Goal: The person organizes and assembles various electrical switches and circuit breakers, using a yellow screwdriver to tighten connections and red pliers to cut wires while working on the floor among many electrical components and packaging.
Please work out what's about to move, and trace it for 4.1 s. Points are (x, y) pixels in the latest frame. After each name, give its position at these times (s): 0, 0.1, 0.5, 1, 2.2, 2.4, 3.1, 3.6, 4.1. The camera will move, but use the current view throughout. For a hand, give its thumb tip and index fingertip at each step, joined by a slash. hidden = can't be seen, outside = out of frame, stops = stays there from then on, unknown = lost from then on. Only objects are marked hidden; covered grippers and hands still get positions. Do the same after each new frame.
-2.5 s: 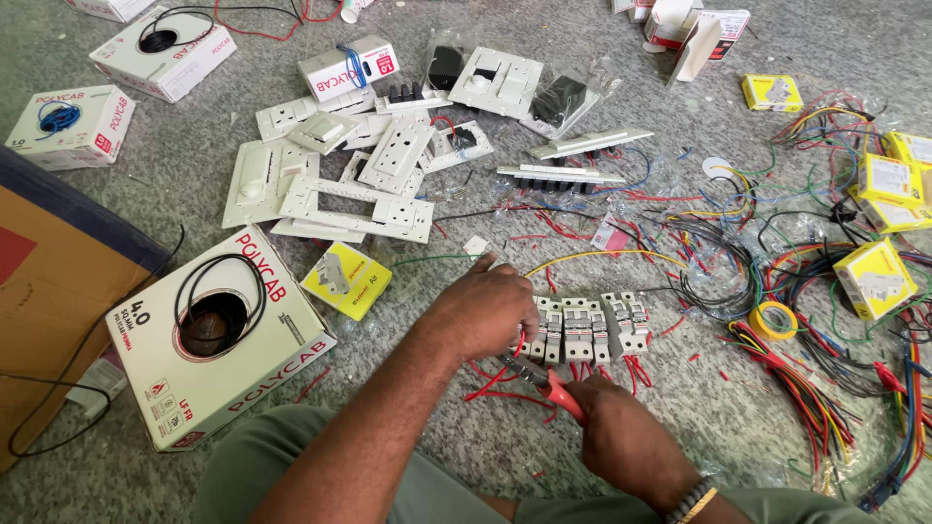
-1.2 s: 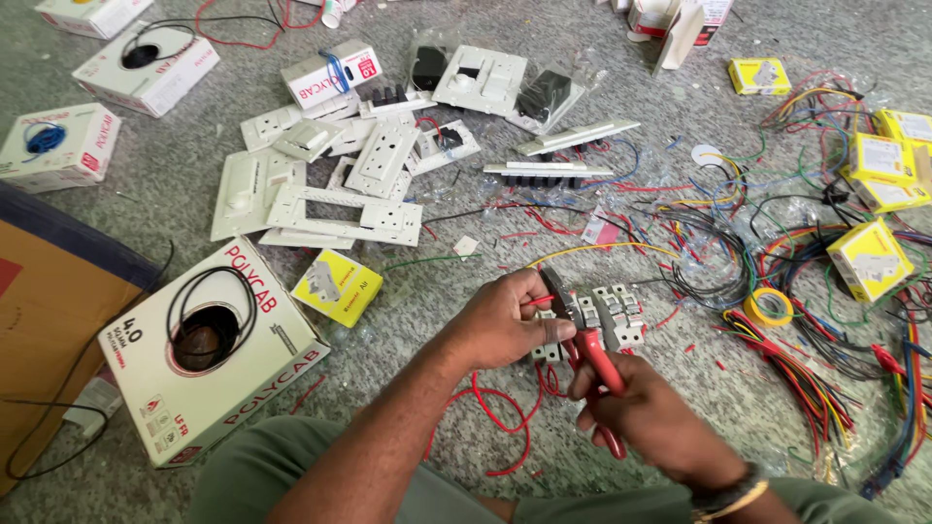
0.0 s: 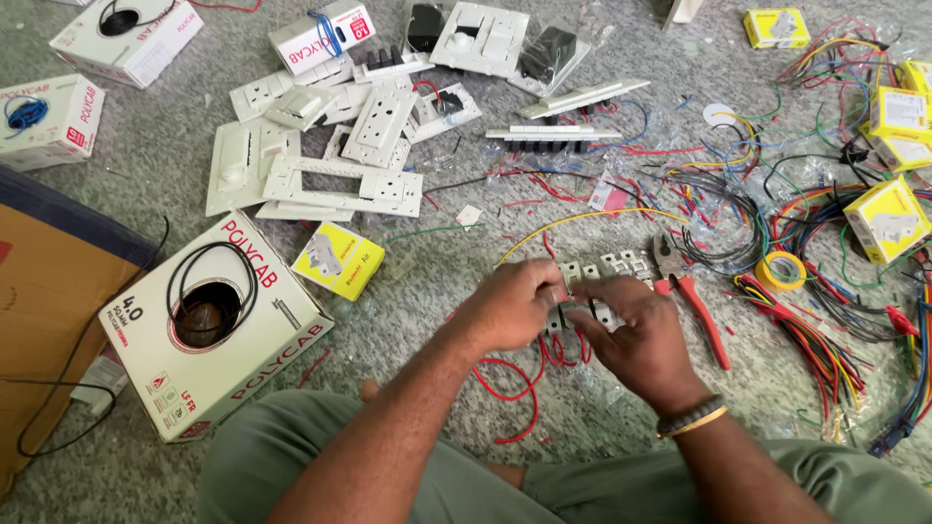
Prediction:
yellow screwdriver: hidden hidden hidden hidden hidden hidden (676, 412) (676, 412) (700, 431)
white double-pole circuit breaker: hidden hidden hidden hidden (501, 271) (501, 271) (501, 271) (500, 290) (500, 303)
left hand: (554, 292)/(556, 292) (560, 295)/(559, 295) (570, 300)/(561, 299) (576, 301)/(567, 298) (583, 294)/(566, 291) (582, 294)/(571, 293) (596, 299)/(586, 306) (509, 278)/(512, 267) (496, 271)/(494, 271)
right hand: (571, 324)/(579, 285) (577, 307)/(575, 296) (590, 300)/(578, 311) (597, 299)/(586, 309) (605, 298)/(596, 308) (603, 300)/(600, 295) (623, 292)/(605, 288) (745, 333)/(746, 331) (680, 405)/(684, 388)

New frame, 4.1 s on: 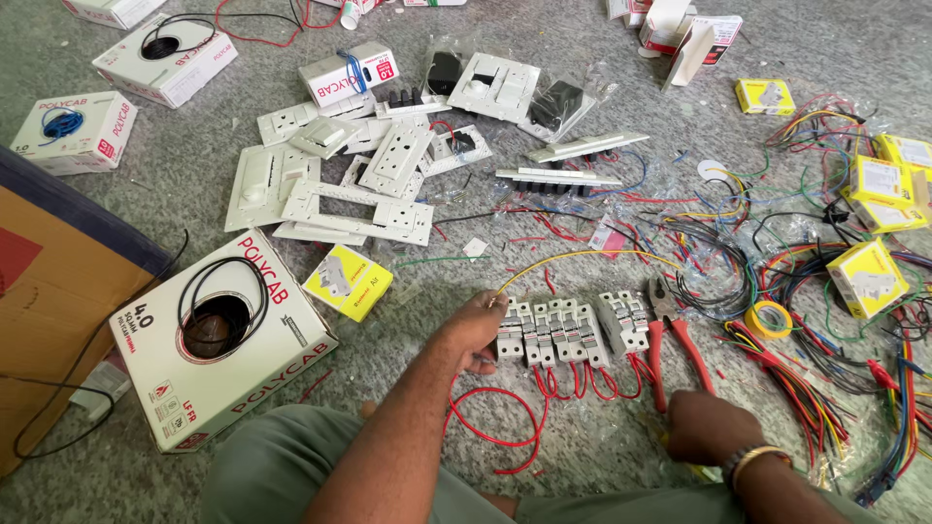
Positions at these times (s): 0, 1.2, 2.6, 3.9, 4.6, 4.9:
yellow screwdriver: (699, 466) (598, 331) (622, 274) (617, 286) (617, 288) (620, 325)
long red wire: (498, 432) (515, 430) (540, 398) (541, 401) (546, 405) (559, 417)
white double-pole circuit breaker: (510, 330) (551, 343) (540, 315) (544, 323) (547, 331) (561, 352)
left hand: (507, 300)/(503, 300) (511, 300)/(526, 329) (522, 298)/(544, 297) (526, 304)/(549, 303) (530, 314)/(557, 312) (550, 330)/(579, 331)
right hand: (679, 441)/(683, 425) (564, 369)/(560, 329) (656, 289)/(642, 279) (642, 291)/(648, 269) (672, 281)/(657, 249) (743, 303)/(710, 333)

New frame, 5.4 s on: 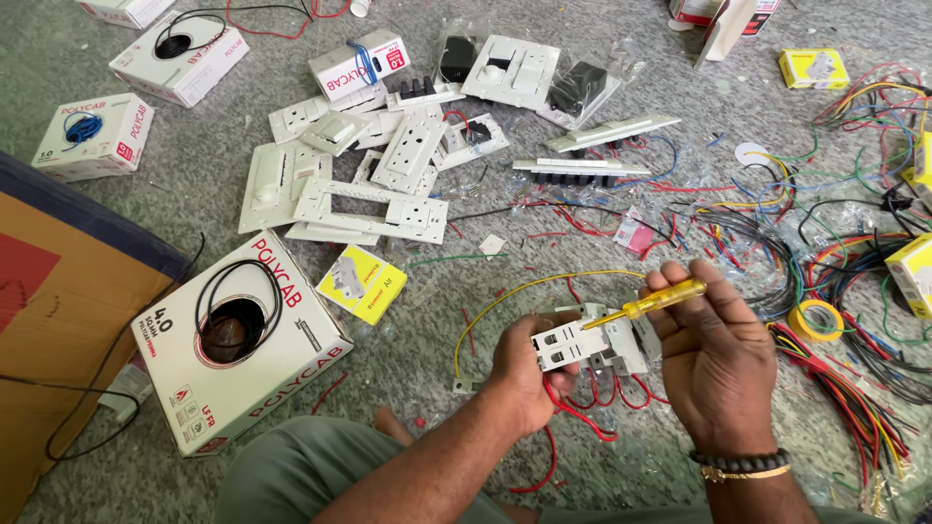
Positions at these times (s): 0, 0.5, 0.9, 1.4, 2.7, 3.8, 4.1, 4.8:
yellow screwdriver: (647, 304) (642, 305) (646, 309) (645, 305) (644, 309) (700, 335) (652, 380) (694, 351)
long red wire: (568, 416) (567, 418) (569, 417) (568, 416) (569, 416) (565, 411) (563, 415) (550, 424)
white double-pole circuit breaker: (569, 344) (566, 345) (569, 345) (568, 345) (569, 344) (566, 335) (576, 336) (624, 308)
left hand: (547, 325)/(576, 319) (542, 324)/(570, 320) (545, 325)/(572, 319) (544, 324)/(571, 320) (545, 324)/(574, 318) (546, 317)/(575, 313) (556, 303)/(581, 309) (573, 323)/(574, 330)
right hand: (690, 299)/(694, 269) (674, 306)/(684, 272) (688, 292)/(690, 260) (688, 299)/(687, 266) (688, 289)/(688, 259) (685, 317)/(676, 274) (597, 363)/(587, 308) (642, 330)/(654, 288)

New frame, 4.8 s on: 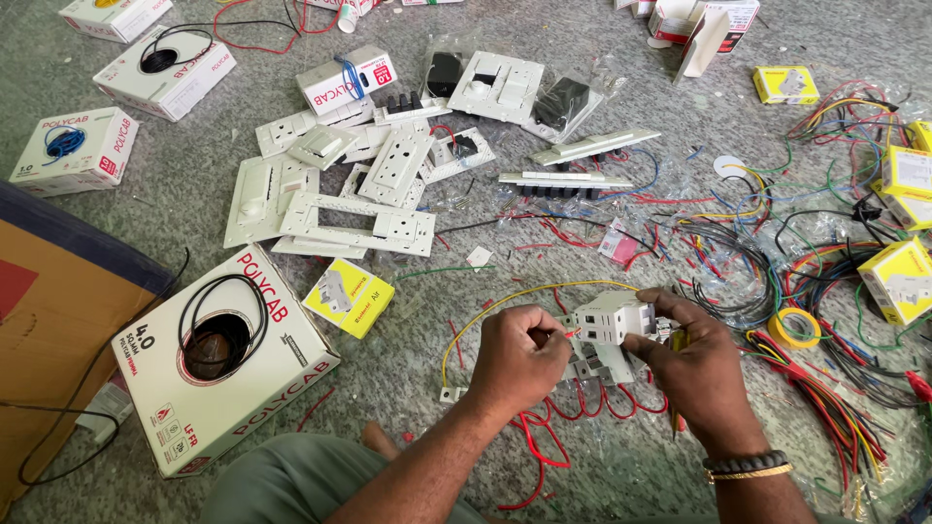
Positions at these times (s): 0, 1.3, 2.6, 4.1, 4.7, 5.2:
yellow screwdriver: (677, 364) (653, 320) (613, 322) (590, 375) (570, 372) (571, 373)
long red wire: (537, 440) (553, 452) (551, 452) (521, 461) stops
white double-pole circuit breaker: (609, 322) (552, 321) (549, 327) (543, 319) (552, 316) (551, 319)
left hand: (558, 338)/(560, 344) (529, 317)/(545, 295) (526, 322)/(539, 314) (527, 309)/(518, 312) (533, 307)/(518, 311) (545, 319)/(518, 306)
right hand: (626, 343)/(637, 301) (668, 327)/(696, 301) (656, 328)/(658, 280) (574, 375)/(593, 375) (580, 383)/(584, 396) (578, 383)/(590, 382)

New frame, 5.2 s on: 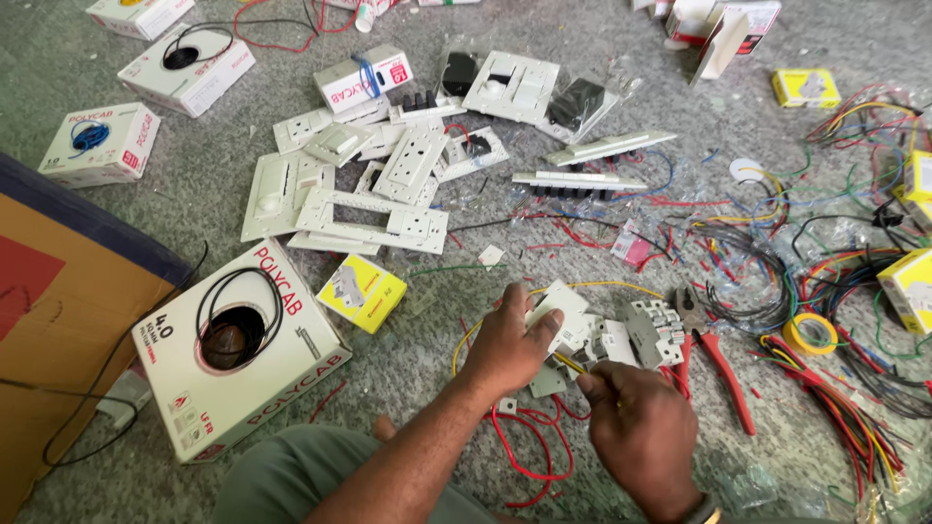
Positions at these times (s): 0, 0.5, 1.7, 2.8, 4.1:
yellow screwdriver: (580, 370) (573, 372) (576, 393) (606, 494) (606, 494)
long red wire: (526, 461) (524, 462) (541, 468) (505, 433) (505, 433)
white double-pole circuit breaker: (561, 317) (554, 315) (582, 329) (496, 319) (492, 316)
left hand: (554, 317)/(528, 304) (569, 316)/(528, 301) (574, 324)/(577, 304) (488, 304)/(467, 276) (474, 312)/(470, 318)
right hand: (586, 380)/(598, 379) (576, 385)/(587, 371) (593, 406)/(577, 420) (633, 399)/(648, 402) (662, 364)/(666, 390)

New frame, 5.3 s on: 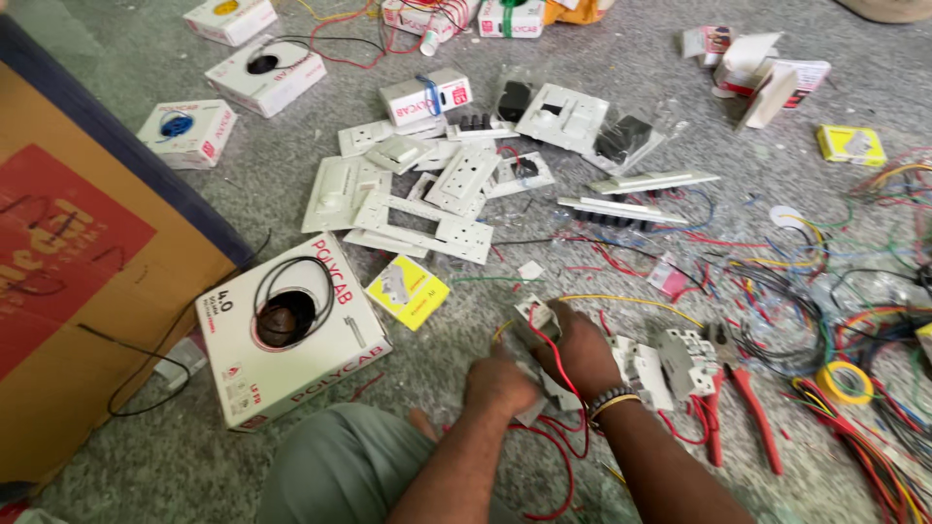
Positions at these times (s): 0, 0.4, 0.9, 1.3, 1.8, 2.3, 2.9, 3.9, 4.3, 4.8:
long red wire: (561, 425) (556, 423) (522, 421) (548, 442) stops
white double-pole circuit breaker: (536, 320) (553, 314) (549, 318) (549, 332) (553, 339) (540, 343) (538, 346) (543, 350) hidden hidden
white single-pole circuit breaker: (530, 408) hidden hidden hidden (573, 361) hidden hidden (557, 363) stops
white single-pole circuit breaker: (561, 389) (561, 389) (561, 389) (561, 389) (566, 380) (571, 372) (580, 373) (567, 367) (574, 362) (576, 364)
left hand: (540, 382)/(492, 346) (550, 357)/(526, 306) (500, 320)/(508, 321) (562, 323)/(533, 303) (564, 385)/(544, 309) (559, 392)/(541, 314) (551, 392)/(535, 321) (562, 388)/(557, 328) (584, 393)/(568, 325) (583, 389)/(565, 326)
right hand: (533, 344)/(552, 301) (577, 324)/(572, 290) (577, 341)/(550, 308) (579, 363)/(550, 335) (579, 373)/(570, 338) (579, 405)/(582, 340) (589, 413)/(589, 338) (602, 392)/(592, 332) (590, 382)/(583, 327) (606, 401)/(611, 329)

